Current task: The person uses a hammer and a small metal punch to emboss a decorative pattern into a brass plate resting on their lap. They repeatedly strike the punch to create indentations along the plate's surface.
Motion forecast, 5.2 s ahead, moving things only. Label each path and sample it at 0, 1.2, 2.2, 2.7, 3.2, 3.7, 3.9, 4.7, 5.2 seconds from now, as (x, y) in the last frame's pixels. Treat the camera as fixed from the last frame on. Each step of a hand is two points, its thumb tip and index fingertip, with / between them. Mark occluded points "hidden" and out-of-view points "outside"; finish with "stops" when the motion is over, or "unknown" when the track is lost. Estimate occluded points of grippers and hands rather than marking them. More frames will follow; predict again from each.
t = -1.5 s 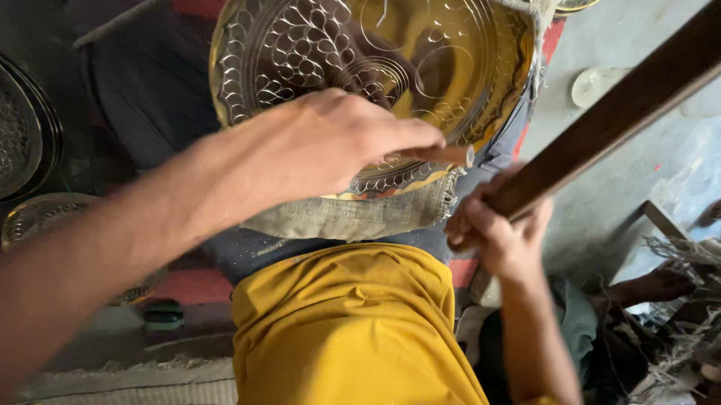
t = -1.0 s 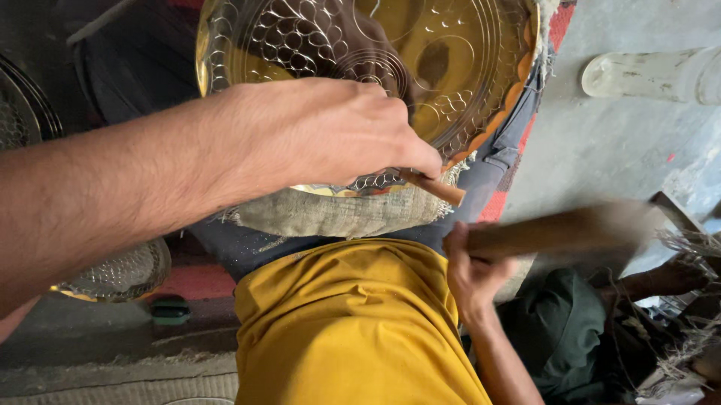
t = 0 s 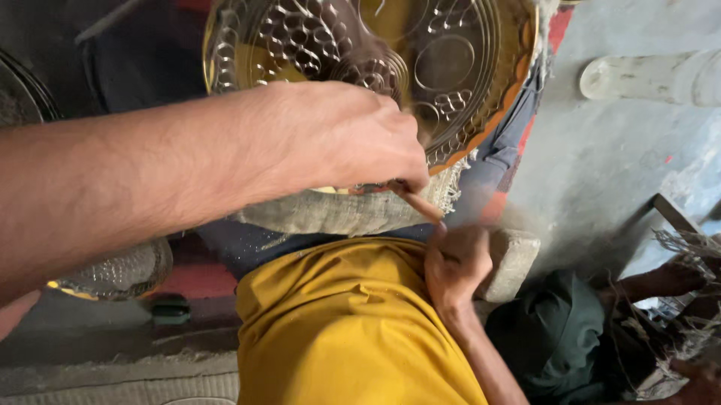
dark wooden hammer stick: (479, 225) (416, 50) (527, 234) (564, 202) (494, 197) (648, 102) (653, 92) (390, 72) (633, 58)
small punch with wooden handle: (417, 201) (348, 117) (429, 195) (443, 182) (441, 174) (380, 110) (335, 115) (355, 127) (425, 136)
left hand: (370, 174)/(397, 184) (353, 145)/(344, 116) (362, 168)/(424, 176) (370, 153)/(442, 161) (372, 149)/(435, 152) (369, 133)/(388, 95) (349, 141)/(335, 101) (369, 129)/(364, 95) (363, 149)/(423, 117)
right hand: (440, 227)/(452, 233) (524, 93)/(554, 59) (448, 230)/(464, 236) (468, 220)/(470, 229) (468, 217)/(483, 224) (525, 172)/(537, 173) (575, 130)/(586, 110) (538, 43)/outside (532, 141)/(549, 145)

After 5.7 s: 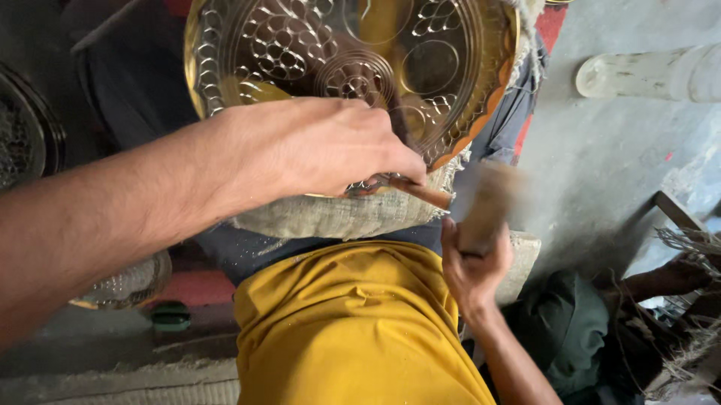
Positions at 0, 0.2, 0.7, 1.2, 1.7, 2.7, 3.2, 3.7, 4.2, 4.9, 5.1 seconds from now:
dark wooden hammer stick: (489, 208) (480, 192) (610, 160) (579, 113) (370, 58) (605, 49) (496, 176) (611, 142) (509, 133) (486, 33) (375, 42)
small punch with wooden handle: (419, 191) (422, 187) (423, 168) (409, 149) (310, 147) (393, 127) (437, 177) (444, 165) (433, 152) (368, 119) (323, 136)
left hand: (357, 172)/(427, 179) (358, 163)/(426, 171) (349, 160)/(427, 148) (347, 159)/(394, 141) (341, 157)/(308, 141) (370, 154)/(389, 113) (368, 163)/(436, 156) (369, 144)/(449, 142) (368, 145)/(431, 138) (357, 151)/(358, 114) (353, 148)/(328, 121)
right hand: (448, 223)/(470, 225) (449, 220)/(469, 225) (508, 175)/(510, 189) (500, 174)/(508, 180) (521, 107)/(543, 49) (534, 112)/(571, 93) (487, 201)/(508, 200) (509, 173)/(511, 179) (518, 154)/(541, 157) (514, 79)/(525, 23) (526, 82)/(526, 27)

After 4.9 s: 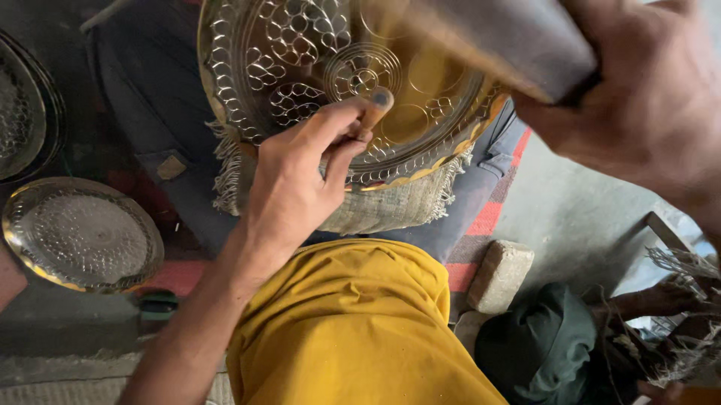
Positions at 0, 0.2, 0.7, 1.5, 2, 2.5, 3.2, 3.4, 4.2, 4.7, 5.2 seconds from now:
dark wooden hammer stick: (490, 39) (384, 41) (314, 6) (492, 48) (620, 187) (621, 188) (413, 93) (366, 43) (278, 75) (256, 87) (356, 85)
small punch with wooden handle: (373, 114) (329, 126) (313, 130) (415, 127) (430, 125) (442, 158) (363, 130) (348, 118) (307, 143) (312, 130) (342, 126)
left hand: (360, 144)/(364, 108) (356, 140)/(335, 112) (353, 137)/(321, 126) (380, 147)/(405, 118) (397, 139)/(436, 107) (374, 135)/(451, 136) (367, 143)/(370, 112) (357, 143)/(350, 122) (350, 141)/(318, 136) (355, 136)/(326, 120) (366, 135)/(358, 114)
right hand: (513, 85)/(526, 32) (525, 89)/(527, 36) (461, 66)/(463, 30) (522, 128)/(554, 105) (500, 180)/(512, 185) (530, 177)/(538, 177) (529, 95)/(556, 75) (520, 84)/(532, 45) (469, 57)/(457, 8) (463, 44)/(445, 5) (496, 67)/(506, 14)

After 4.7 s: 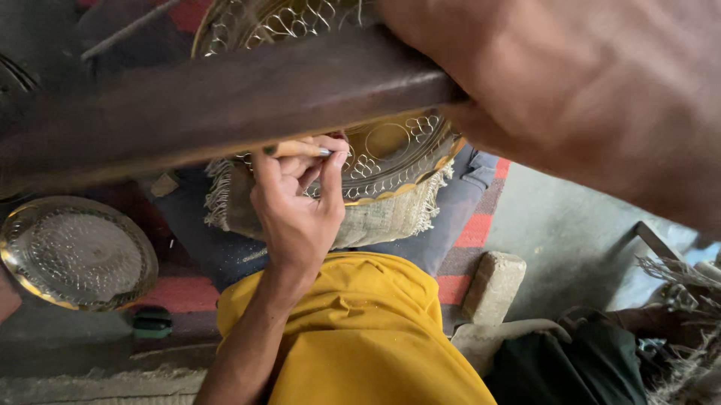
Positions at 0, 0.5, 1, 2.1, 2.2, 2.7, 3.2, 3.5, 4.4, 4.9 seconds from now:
dark wooden hammer stick: (237, 107) (338, 105) (528, 76) (582, 246) (486, 204) (593, 99) (349, 106) (331, 103) (611, 189) (548, 112)
small punch with wooden handle: (299, 149) (328, 145) (403, 141) (427, 189) (426, 189) (401, 136) (310, 148) (304, 147) (432, 163) (392, 126)
left hand: (341, 154)/(313, 139) (352, 153)/(343, 133) (368, 160)/(400, 124) (378, 151)/(417, 166) (374, 150)/(405, 163) (359, 144)/(393, 121) (336, 154)/(316, 131) (336, 149)/(310, 134) (359, 128)/(431, 140) (362, 147)/(390, 108)
right hand: (440, 67)/(421, 31) (475, 89)/(481, 39) (502, 145)/(525, 138) (469, 206)/(475, 221) (454, 203)/(461, 217) (513, 147)/(548, 151) (472, 86)/(463, 54) (454, 95)/(427, 37) (506, 180)/(516, 185) (516, 153)/(538, 151)

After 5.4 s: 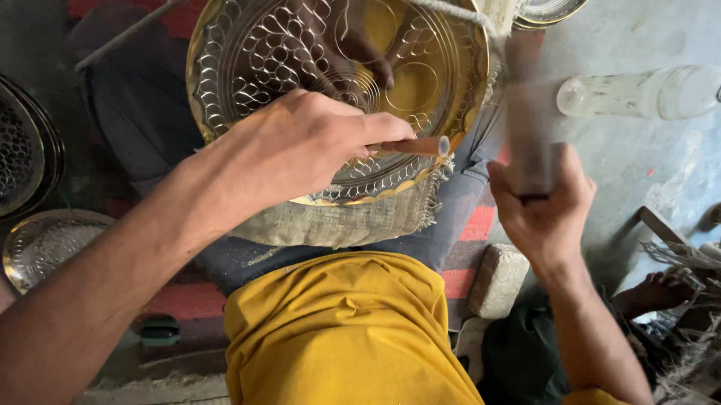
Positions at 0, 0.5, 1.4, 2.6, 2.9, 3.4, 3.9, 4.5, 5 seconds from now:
dark wooden hammer stick: (530, 118) (612, 69) (383, 78) (596, 137) (601, 121) (602, 81) (444, 89) (596, 76) (580, 118)
small punch with wooden handle: (411, 146) (386, 127) (324, 129) (398, 96) (415, 118) (416, 118) (400, 127) (151, 14) (337, 36)
embossed brass plate: (340, 85) (340, 85) (340, 85) (358, 75) (358, 85) (358, 85) (358, 85) (356, 95) (358, 80)
left hand: (364, 140)/(418, 125) (359, 149)/(383, 112) (334, 147)/(321, 124) (380, 122)/(401, 72) (378, 133)/(411, 96) (371, 134)/(407, 98) (360, 138)/(406, 105) (247, 6)/outside (355, 90)/(354, 47)
right hand: (497, 167)/(517, 176) (542, 129)/(553, 136) (505, 85)/(519, 57) (483, 150)/(501, 152) (504, 147)/(515, 150) (520, 129)/(538, 148) (512, 138)/(532, 129) (469, 142)/(487, 141) outside

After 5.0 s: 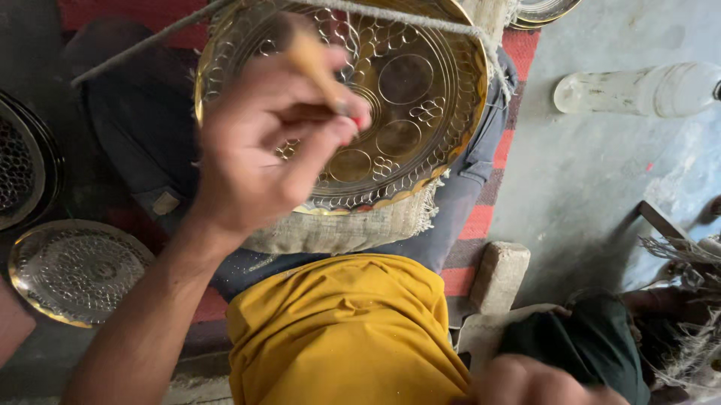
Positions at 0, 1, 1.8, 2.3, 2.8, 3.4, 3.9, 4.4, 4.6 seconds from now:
dark wooden hammer stick: (559, 129) (542, 186) (434, 124) (415, 121) (495, 210) (551, 201) (554, 229) (489, 154) (472, 120)
small punch with wooden handle: (319, 73) (427, 184) (336, 165) (339, 161) (425, 194) (441, 197) (443, 197) (419, 166) (388, 153)
left hand: (338, 119)/(335, 84) (365, 160)/(432, 163) (346, 173)/(331, 159) (350, 173)/(338, 156) (368, 163)/(429, 171) (383, 165)/(431, 180) (391, 162)/(426, 176) (373, 153)/(418, 147) (372, 162)/(401, 131)
right hand: outside (478, 207)/(488, 215) (538, 134)/(550, 115) (508, 129)/(530, 113) (463, 212)/(471, 240) (462, 215)/(473, 216) (460, 217)/(467, 219) (502, 184)/(524, 185) (532, 151)/(557, 144)

